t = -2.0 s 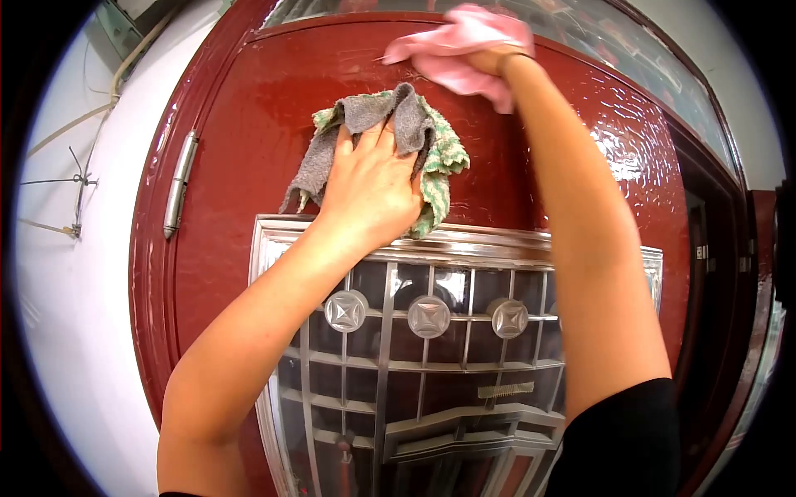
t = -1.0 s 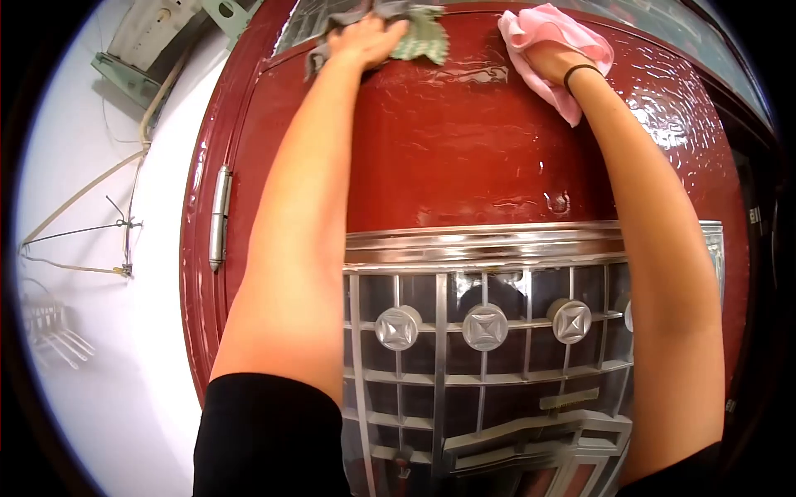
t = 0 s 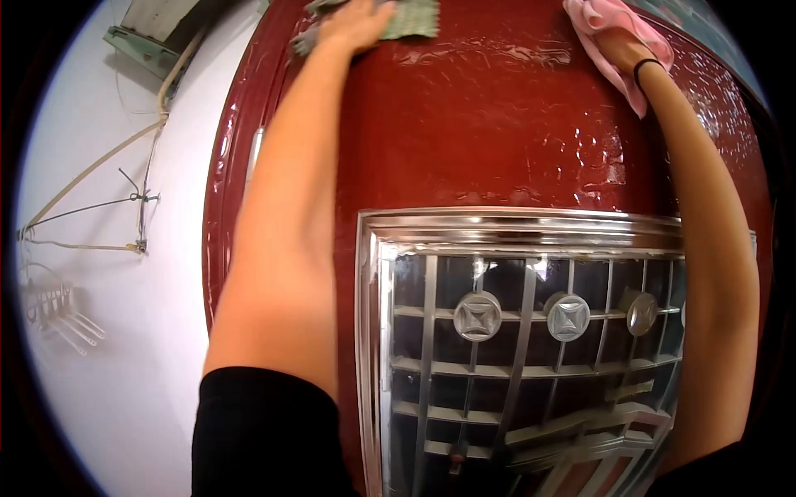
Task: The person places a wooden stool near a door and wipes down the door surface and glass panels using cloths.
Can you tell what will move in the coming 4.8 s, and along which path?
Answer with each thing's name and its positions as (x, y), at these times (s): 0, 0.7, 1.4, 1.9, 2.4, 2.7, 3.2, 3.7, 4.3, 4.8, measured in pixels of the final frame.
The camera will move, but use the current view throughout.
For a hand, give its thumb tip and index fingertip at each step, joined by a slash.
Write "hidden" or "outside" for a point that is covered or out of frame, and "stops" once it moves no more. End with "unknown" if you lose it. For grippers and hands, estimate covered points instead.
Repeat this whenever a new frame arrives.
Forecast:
grey and green striped cloths: (373, 21) (460, 87) (247, 85) (238, 118) (220, 244) (258, 294) (260, 273) (300, 212) (292, 276) (294, 274)
pink cloth: (618, 43) (614, 40) (609, 38) (605, 42) (596, 54) (599, 64) (575, 79) (540, 102) (497, 171) (730, 161)
left hand: (389, 8)/outside (482, 127)/(476, 85) (255, 95)/(251, 86) (246, 132)/(240, 118) (231, 260)/(227, 234) (261, 281)/(256, 255) (259, 259)/(244, 213) (293, 214)/(294, 189) (293, 270)/(300, 224) (297, 269)/(291, 227)
right hand: (571, 8)/(582, 20) (558, 30)/(557, 11) (555, 27)/(559, 14) (568, 48)/(575, 37) (585, 93)/(594, 84) (588, 109)/(598, 101) (582, 113)/(595, 106) (513, 140)/(530, 128) (512, 181)/(492, 112) (681, 140)/(681, 118)

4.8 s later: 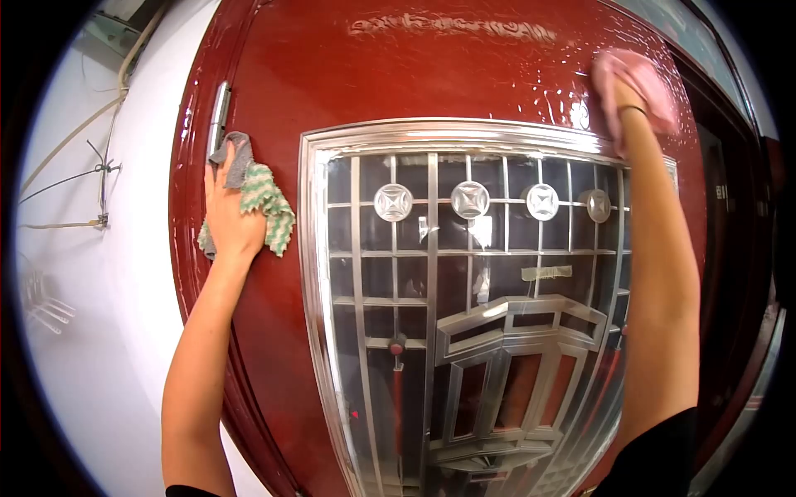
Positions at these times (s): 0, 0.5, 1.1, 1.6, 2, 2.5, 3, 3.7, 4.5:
grey and green striped cloths: (249, 190) (245, 192) (221, 194) (224, 194) (225, 196) (220, 193) (217, 194) (236, 198) (235, 201)
pink cloth: (634, 93) (350, 90) (697, 183) (698, 288) (706, 210) (644, 434) (693, 176) (680, 248) (637, 225)
left hand: (252, 185)/(248, 151) (241, 192)/(243, 155) (214, 198)/(207, 177) (222, 199)/(210, 176) (223, 196)/(214, 177) (219, 199)/(212, 178) (214, 201)/(207, 184) (232, 202)/(225, 175) (233, 205)/(227, 181)
right hand: (579, 76)/(583, 62) (361, 81)/(362, 48) (679, 171)/(679, 157) (694, 266)/(698, 244) (704, 190)/(705, 177) (658, 418)/(650, 414) (672, 175)/(666, 167) (668, 225)/(676, 205) (627, 222)/(635, 186)

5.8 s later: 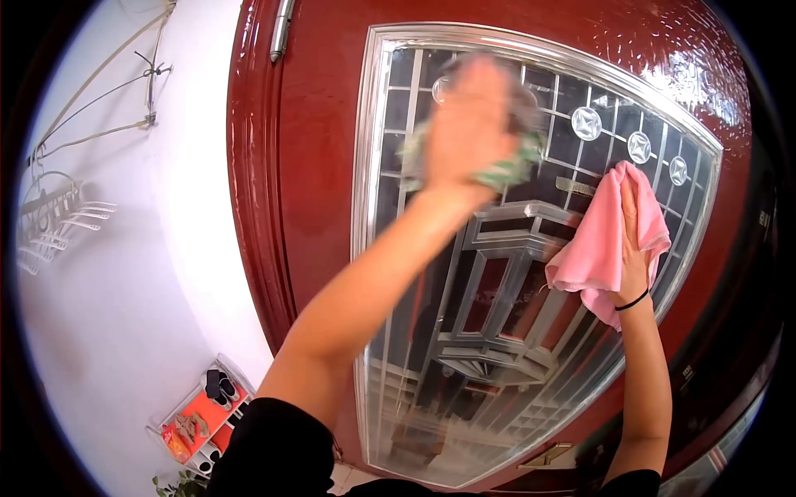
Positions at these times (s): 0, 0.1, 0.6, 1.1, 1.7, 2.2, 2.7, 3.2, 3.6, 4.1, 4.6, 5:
grey and green striped cloths: (475, 127) (558, 192) (426, 139) (477, 277) (458, 129) (430, 279) (453, 167) (502, 266) stops
pink cloth: (609, 242) (614, 248) (627, 181) (509, 178) (629, 196) (512, 317) (629, 243) (514, 355) (521, 322) stops
left hand: (509, 133)/(500, 74) (597, 200)/(610, 145) (457, 142)/(440, 92) (478, 271)/(498, 229) (479, 134)/(482, 80) (428, 291)/(464, 255) (458, 168)/(488, 115) (500, 285)/(540, 232) (501, 269)/(531, 245) stops
right hand: (599, 225)/(610, 177) (606, 222)/(619, 177) (604, 166)/(633, 134) (519, 186)/(501, 135) (624, 175)/(642, 131) (508, 344)/(485, 295) (606, 226)/(630, 186) (522, 265)/(525, 250) (612, 222)/(619, 210) (602, 199)/(610, 197) (600, 196)/(612, 197) (594, 197)/(600, 195)

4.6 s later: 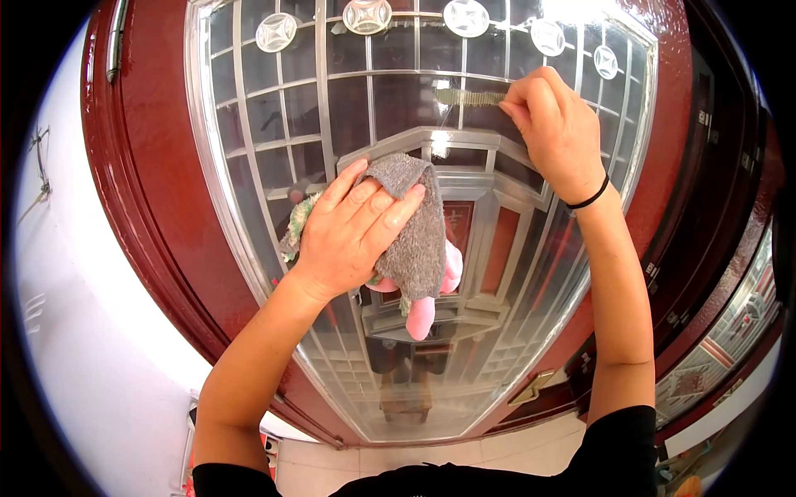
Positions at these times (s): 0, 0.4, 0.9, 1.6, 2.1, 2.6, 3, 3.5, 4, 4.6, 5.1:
grey and green striped cloths: (392, 226) (391, 224) (390, 226) (390, 229) (390, 232) (383, 248) (381, 270) (291, 65) (307, 42) (406, 63) (423, 320)
pink cloth: (433, 283) (432, 282) (430, 285) (426, 290) (432, 291) (434, 296) (474, 297) (568, 60) (525, 45) (562, 67) (535, 273)
strip of yellowish tape: (470, 97) (464, 96) (467, 98) (448, 99) (639, 177) hidden hidden hidden hidden hidden hidden
left hand: (395, 228)/(418, 187) (397, 231)/(419, 187) (396, 234)/(417, 188) (395, 234)/(414, 189) (394, 230)/(417, 190) (390, 246)/(404, 220) (370, 242)/(387, 218) (296, 65)/(298, 2) (317, 50)/outside (434, 63)/outside (452, 321)/(483, 310)
right hand: (505, 103)/(521, 100) (496, 105)/(504, 100) (484, 107)/(496, 94) (464, 107)/(469, 94) (653, 194)/(648, 184) (553, 295)/(556, 256) (489, 286)/(465, 277) (552, 92)/(570, 72) (501, 66)/(512, 39) (560, 82)/(573, 47) (532, 292)/(536, 263)

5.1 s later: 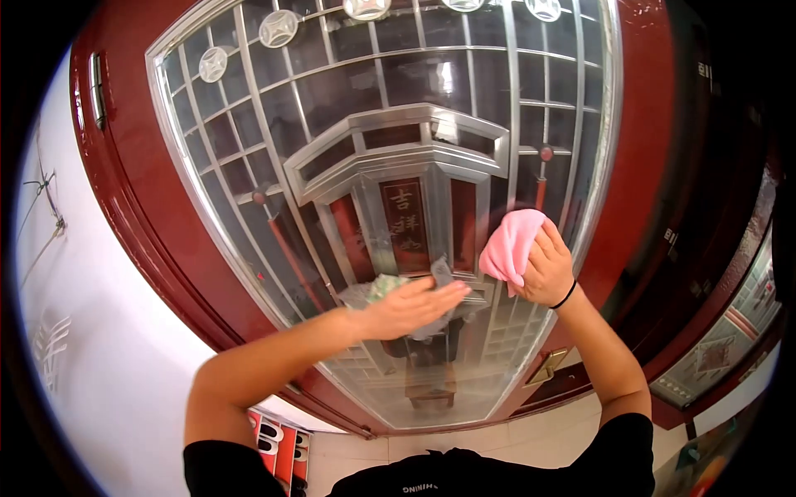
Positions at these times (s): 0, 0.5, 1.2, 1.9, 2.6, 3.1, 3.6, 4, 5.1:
grey and green striped cloths: (398, 302) (328, 30) (306, 82) (228, 139) (286, 225) (286, 231) (265, 233) (271, 234) (274, 235)
pink cloth: (512, 246) (555, 51) (561, 111) (481, 97) (484, 179) (467, 152) (409, 351) (437, 308) (434, 322)
left hand: (429, 302)/(459, 289) (325, 38)/outside (302, 94)/(343, 34) (245, 130)/(241, 70) (296, 230)/(294, 189) (300, 246)/(293, 195) (283, 236)/(256, 191) (275, 230)/(268, 191) (284, 232)/(269, 194)
right hand: (513, 267)/(511, 235) (556, 21)/(555, 0) (558, 120)/(563, 90) (474, 57)/(474, 30) (468, 212)/(467, 185) (462, 113)/(464, 90) (425, 358)/(411, 346) (445, 318)/(434, 274) (444, 328)/(434, 277)

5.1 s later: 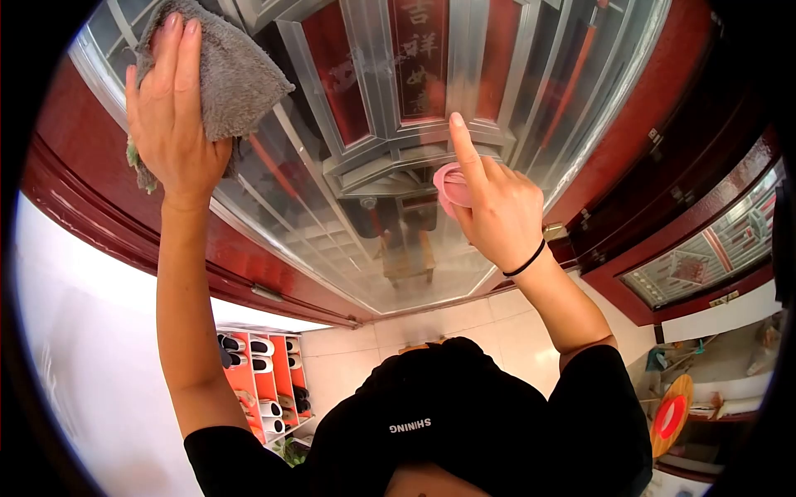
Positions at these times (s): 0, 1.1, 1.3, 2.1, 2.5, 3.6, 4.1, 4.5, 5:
pink cloth: (454, 186) (468, 185) (476, 189) (509, 130) (446, 148) (470, 202) (475, 200) (475, 200) (536, 26)
left hand: (226, 82)/(200, 23) (224, 83)/(197, 24) (224, 82)/(197, 20) (223, 82)/(197, 22) (229, 82)/(199, 20) (234, 86)/(203, 25) (230, 87)/(202, 27) (233, 87)/(203, 25) (242, 86)/(202, 23)
right hand: (463, 194)/(457, 123) (469, 177)/(483, 109) (476, 176)/(492, 107) (533, 111)/(549, 41) (434, 178)/(414, 161) (464, 194)/(473, 144) (476, 196)/(475, 136) (474, 198)/(475, 137) (548, 41)/(552, 22)

